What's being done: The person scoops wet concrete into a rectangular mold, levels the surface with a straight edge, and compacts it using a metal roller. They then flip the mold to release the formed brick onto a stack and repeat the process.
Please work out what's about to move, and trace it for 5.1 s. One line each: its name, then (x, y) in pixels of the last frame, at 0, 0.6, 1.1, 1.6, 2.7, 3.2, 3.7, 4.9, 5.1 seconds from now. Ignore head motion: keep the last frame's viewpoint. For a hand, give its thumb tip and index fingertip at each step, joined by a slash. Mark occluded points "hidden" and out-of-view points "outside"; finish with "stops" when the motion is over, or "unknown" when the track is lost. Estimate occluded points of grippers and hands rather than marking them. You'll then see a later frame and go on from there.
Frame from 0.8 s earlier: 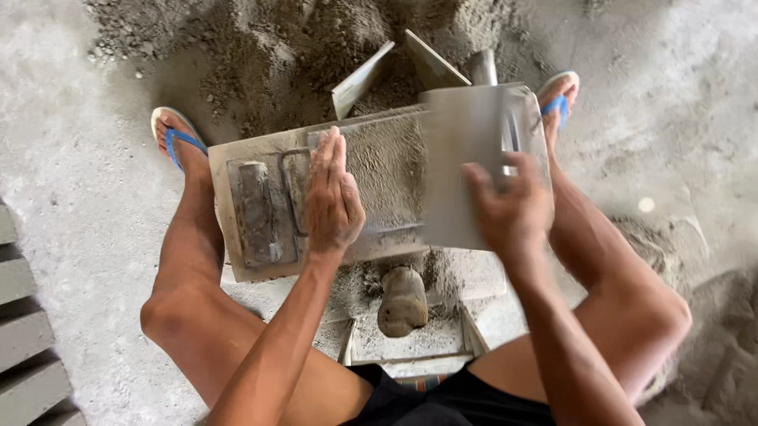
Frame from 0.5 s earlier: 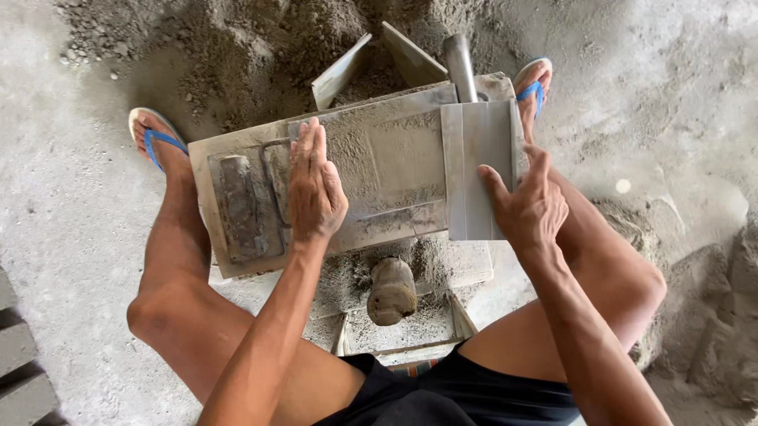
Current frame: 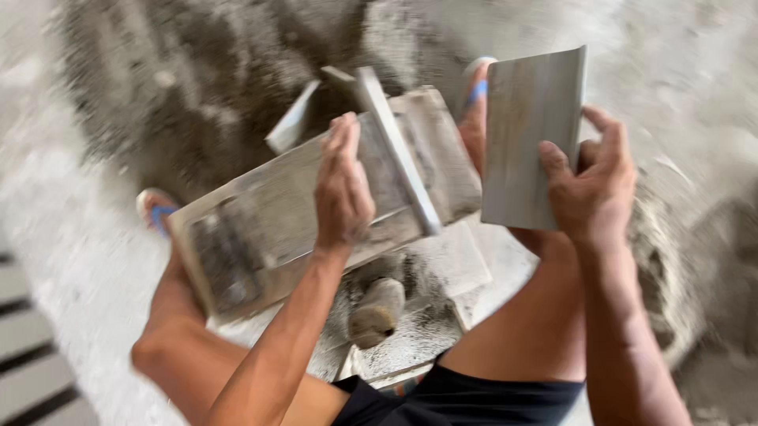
flat metal scraper plate: (532, 140) (666, 237) (661, 258) stops
metal pipe roller: (399, 150) (399, 150) (399, 150) (399, 150) (376, 152) (401, 194) (298, 165) (310, 240) (311, 238)
dark rectangular press plate: (225, 257) (225, 257) (225, 257) (219, 261) (307, 198) (306, 196) (309, 196) (298, 209) (295, 203)
left hand: (351, 171)/(353, 134) (647, 200)/(638, 190) (367, 177)/(366, 162) (214, 249)/(189, 271) (331, 207)/(306, 178) (332, 205)/(305, 166) (326, 218)/(293, 172) (294, 251)/(252, 198) (297, 251)/(255, 199)
right hand: (540, 154)/(574, 120) (698, 241)/(721, 223) (423, 187)/(399, 160) (238, 252)/(231, 241) (404, 161)/(410, 164) (421, 221)/(428, 185) (266, 174)/(291, 162) (273, 217)/(297, 238) (280, 224)/(310, 240)

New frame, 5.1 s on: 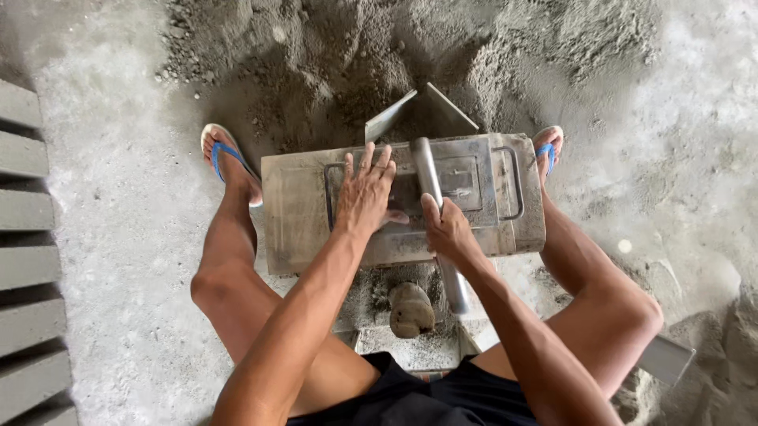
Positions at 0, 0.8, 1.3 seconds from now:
metal pipe roller: (439, 225) (447, 229) (524, 224)
left hand: (409, 231)/(393, 174) (409, 230)/(393, 173) (375, 170)/(356, 160)
right hand: (428, 204)/(431, 226) (436, 203)/(431, 228) (510, 201)/(507, 232)

